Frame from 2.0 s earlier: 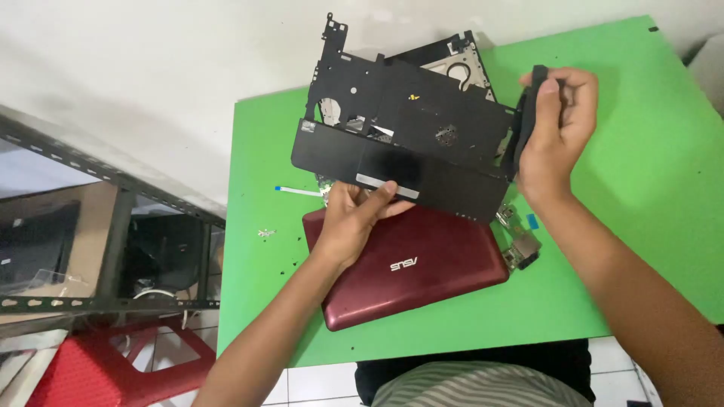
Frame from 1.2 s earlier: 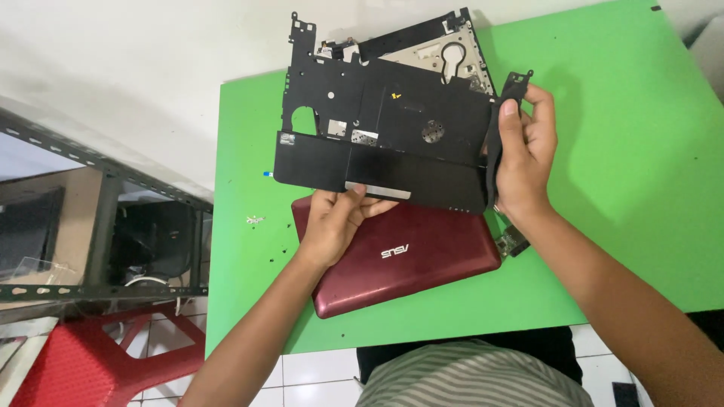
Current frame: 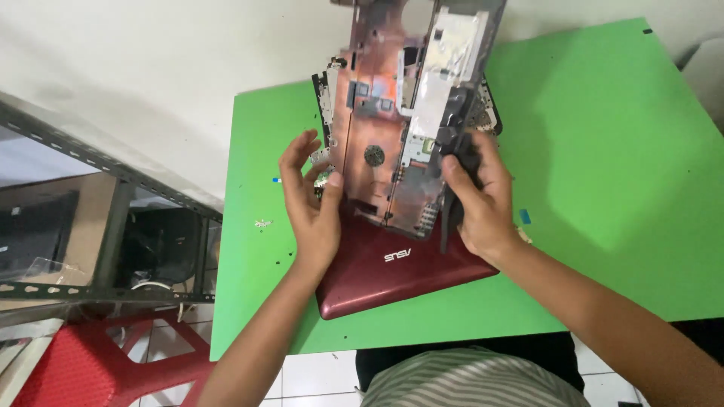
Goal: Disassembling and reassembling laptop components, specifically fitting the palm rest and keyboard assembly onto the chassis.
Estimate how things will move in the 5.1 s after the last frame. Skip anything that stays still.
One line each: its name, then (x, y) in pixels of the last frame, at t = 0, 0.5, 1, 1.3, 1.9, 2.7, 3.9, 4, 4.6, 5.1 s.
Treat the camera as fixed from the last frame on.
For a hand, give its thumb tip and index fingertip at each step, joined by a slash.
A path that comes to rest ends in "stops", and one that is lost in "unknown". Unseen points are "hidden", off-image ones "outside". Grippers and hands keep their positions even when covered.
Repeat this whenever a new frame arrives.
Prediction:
black laptop palm rest panel: (405, 119) (385, 154) (383, 153) (382, 156) stops
dark gray cloth: (456, 181) (442, 194) (442, 197) (440, 201) (446, 213) (441, 203) (435, 200) stops
left hand: (338, 171)/(307, 134) (339, 162)/(319, 133) (336, 163)/(317, 140) (332, 162)/(317, 144) (334, 164)/(320, 150) stops
right hand: (450, 159)/(450, 139) (426, 176)/(432, 191) (424, 179)/(433, 198) (423, 177)/(432, 193) (419, 184)/(432, 196) (417, 181)/(427, 193) (401, 203)/(411, 196) (400, 202)/(411, 198) (411, 209)/(423, 206) (406, 206)/(421, 205)

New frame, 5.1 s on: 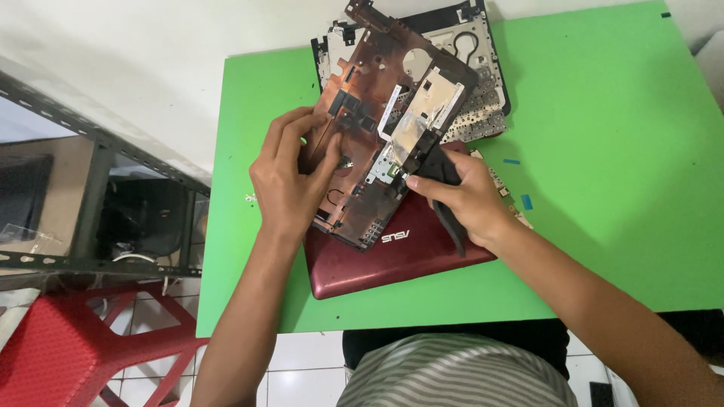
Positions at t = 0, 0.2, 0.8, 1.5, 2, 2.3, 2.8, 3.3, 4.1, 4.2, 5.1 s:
black laptop palm rest panel: (385, 129) (387, 126) (391, 124) (396, 127) (398, 126) (401, 123) (400, 125) (396, 126) (407, 112) stops
dark gray cloth: (441, 177) (442, 178) (443, 179) (443, 182) (447, 197) (453, 196) (454, 195) (449, 194) (459, 184) (453, 188) (449, 203)
left hand: (335, 132)/(321, 120) (333, 131)/(319, 120) (337, 137)/(322, 131) (337, 140)/(324, 136) (340, 142)/(324, 137) (338, 142)/(324, 137) (339, 144)/(324, 139) (342, 140)/(328, 132) (403, 156)/(394, 138) (407, 150)/(400, 139) (410, 130)/(404, 117)
right hand: (408, 183)/(424, 183) (409, 183)/(424, 185) (407, 180)/(421, 179) (405, 181)/(420, 188) (435, 145)/(442, 172) (437, 146)/(438, 153) (439, 130)/(444, 158) (441, 138)/(439, 159) (469, 129)/(463, 156) (466, 133)/(456, 158) (444, 148)/(441, 162)

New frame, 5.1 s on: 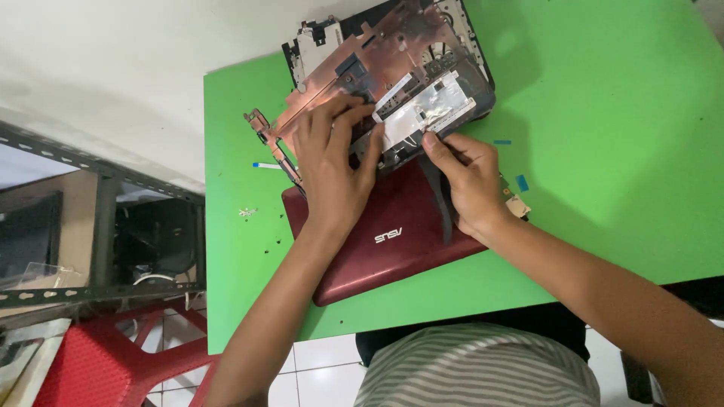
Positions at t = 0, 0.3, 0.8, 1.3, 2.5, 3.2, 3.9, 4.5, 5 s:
black laptop palm rest panel: (380, 104) (383, 110) (383, 110) (374, 116) (373, 119) (501, 68) (377, 198) (382, 195) (374, 191)
dark gray cloth: (438, 192) (439, 197) (441, 197) (438, 203) (438, 201) (581, 149) (481, 140) (429, 136) (437, 135)
left hand: (383, 124)/(374, 111) (379, 121)/(372, 119) (384, 128)/(373, 91) (364, 121)/(325, 87) (342, 130)/(349, 101) (269, 143)/(252, 121) (357, 157)/(353, 142) (358, 186)/(347, 138) (358, 208)/(349, 148)
right hand: (426, 136)/(425, 151) (423, 140)/(424, 158) (428, 146)/(436, 176) (422, 153)/(449, 187) (422, 147)/(430, 177) (543, 111)/(564, 82) (361, 275)/(356, 249) (434, 154)/(415, 102) (413, 200)/(394, 181)

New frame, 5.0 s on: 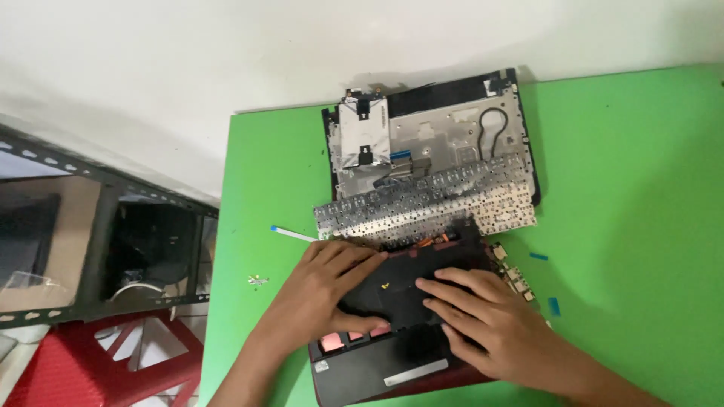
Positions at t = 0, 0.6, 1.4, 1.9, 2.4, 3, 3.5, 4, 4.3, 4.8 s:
black laptop palm rest panel: (405, 311) (410, 321) (410, 322) (409, 322) (407, 324) (406, 324) (406, 325) (403, 329) (406, 323) (416, 324)
dark gray cloth: (482, 264) (492, 261) (526, 297) (530, 313) (498, 311) (487, 306) (474, 276) (432, 294) (428, 309) (434, 282)
left hand: (386, 329)/(384, 256) (378, 337)/(385, 260) (382, 329)/(401, 280) (380, 330)/(399, 276) (377, 330)/(397, 279) (379, 332)/(397, 280) (377, 333)/(398, 281) (379, 335)/(397, 281) (388, 334)/(383, 257) (397, 336)/(391, 264)
right hand: (446, 329)/(427, 302) (479, 268)/(468, 250) (505, 298)/(500, 291) (513, 321)/(506, 315) (479, 313)/(472, 306) (468, 307)/(465, 303) (457, 273)/(455, 264) (414, 292)/(413, 283) (412, 309)/(412, 299) (421, 274)/(420, 264)

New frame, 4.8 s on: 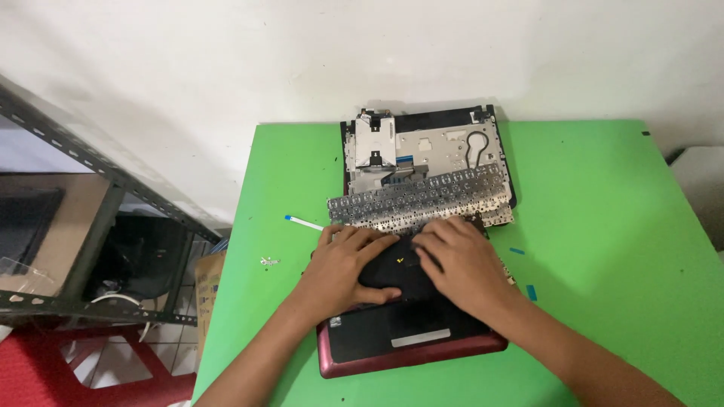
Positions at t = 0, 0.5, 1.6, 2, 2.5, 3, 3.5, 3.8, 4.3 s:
black laptop palm rest panel: (414, 292) (421, 282) (437, 286) (443, 288) (440, 290) stops
dark gray cloth: (430, 258) (433, 250) (411, 256) (378, 281) (348, 249) (373, 265) (373, 297) (383, 297) (406, 299)
left hand: (398, 299)/(395, 238) (376, 287)/(366, 236) (362, 295)/(349, 223) (358, 285)/(343, 243) (352, 295)/(337, 245) (348, 261)/(340, 255) (344, 254)/(344, 250) (345, 253)/(350, 245) (344, 254)/(363, 240)
right hand: (420, 250)/(419, 243) (424, 244)/(423, 237) (401, 253)/(399, 245) (378, 285)/(374, 282) (349, 248)/(349, 245) (358, 261)/(354, 257) (358, 295)/(354, 293) (366, 290)/(363, 290) (388, 293)/(385, 292)

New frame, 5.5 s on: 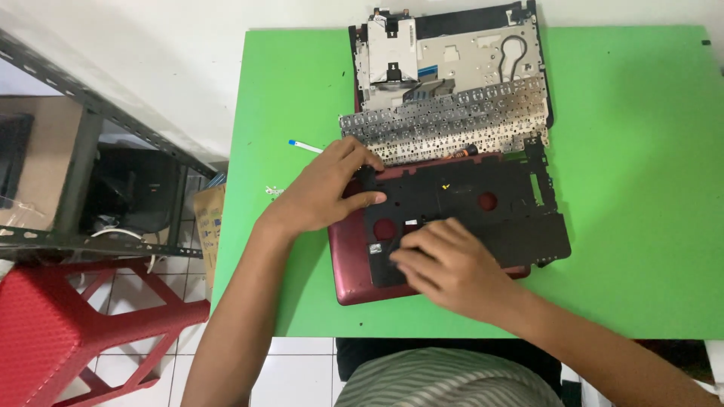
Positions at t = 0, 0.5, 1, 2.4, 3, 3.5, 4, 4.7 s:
black laptop palm rest panel: (464, 222) (462, 209) (448, 218) (445, 215) stops
dark gray cloth: (412, 262) (524, 234) (491, 244) (442, 282) (491, 267) (512, 258) (529, 244) (518, 248)
left hand: (381, 202)/(378, 170) (376, 200)/(382, 170) (430, 238)/(453, 195) (438, 234)/(454, 193) stops
right hand: (401, 264)/(396, 256) (508, 220)/(509, 212) (475, 231)/(470, 223) (431, 272)/(430, 256) (474, 252)/(473, 240) (494, 243)/(492, 231) (515, 226)/(515, 213) (509, 240)/(506, 227)

